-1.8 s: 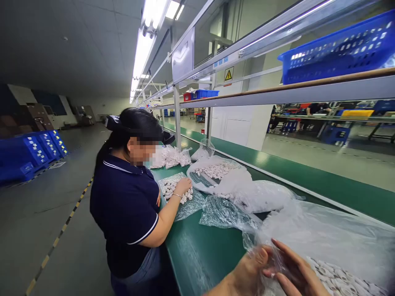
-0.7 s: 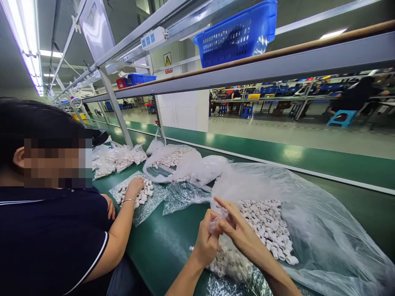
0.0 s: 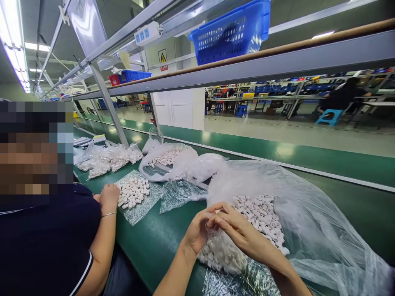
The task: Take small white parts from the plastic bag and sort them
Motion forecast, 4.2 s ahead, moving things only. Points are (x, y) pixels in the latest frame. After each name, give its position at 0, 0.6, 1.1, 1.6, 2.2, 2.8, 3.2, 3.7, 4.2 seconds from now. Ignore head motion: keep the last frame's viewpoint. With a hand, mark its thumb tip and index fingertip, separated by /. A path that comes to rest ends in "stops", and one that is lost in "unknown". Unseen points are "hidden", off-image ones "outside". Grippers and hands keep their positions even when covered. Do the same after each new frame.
small clear bag of white parts: (222, 248) (220, 256) (223, 261) (224, 267) (221, 263) (219, 267) (268, 275) hidden hidden
left hand: (214, 214)/(218, 217) (219, 212)/(220, 210) (225, 223)/(225, 219) (228, 231)/(225, 226) (224, 223)/(218, 221) (225, 230)/(222, 225) (211, 215)/(212, 211) (226, 226)/(226, 224) (191, 213)/(194, 208)
right hand: (219, 217)/(212, 227) (231, 230)/(224, 226) (229, 238)/(224, 232) (229, 241)/(226, 239) (234, 253)/(229, 251) (225, 249)/(226, 249) (286, 249)/(283, 242) outside outside

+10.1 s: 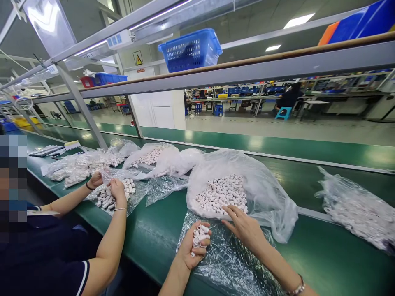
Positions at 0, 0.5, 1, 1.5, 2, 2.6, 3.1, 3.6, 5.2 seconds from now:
large open bag of white parts: (236, 192) (235, 183) (235, 190) stops
handful of small white parts: (201, 236) (202, 231) (198, 236) (207, 246) (207, 245) (217, 256) (210, 249) (211, 253) (210, 240)
small white plastic part: hidden hidden hidden hidden hidden (223, 248) (236, 239) (232, 239) (229, 245)
left hand: (201, 221)/(207, 225) (202, 217)/(207, 220) (197, 220)/(203, 222) (206, 226)/(213, 231) (206, 227)/(214, 234) (218, 234)/(226, 242) (209, 232)/(218, 239) (210, 234)/(221, 243) (209, 220)/(219, 231)
right hand: (225, 217)/(224, 211) (224, 209)/(227, 215) (231, 244)/(227, 239) (228, 238)/(224, 238) (229, 231)/(227, 229) (226, 248)/(224, 247) (240, 236)/(235, 240) (235, 241)/(233, 238) (240, 246)/(237, 240)

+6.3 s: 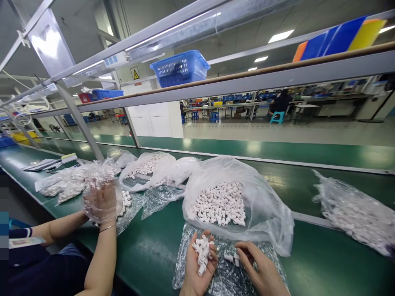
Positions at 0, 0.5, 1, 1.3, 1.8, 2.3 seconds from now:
handful of small white parts: (202, 251) (197, 249) (191, 248) (187, 248) stops
left hand: (196, 233)/(206, 231) (194, 235)/(202, 235) (186, 234)/(193, 233) (181, 233)/(189, 232) stops

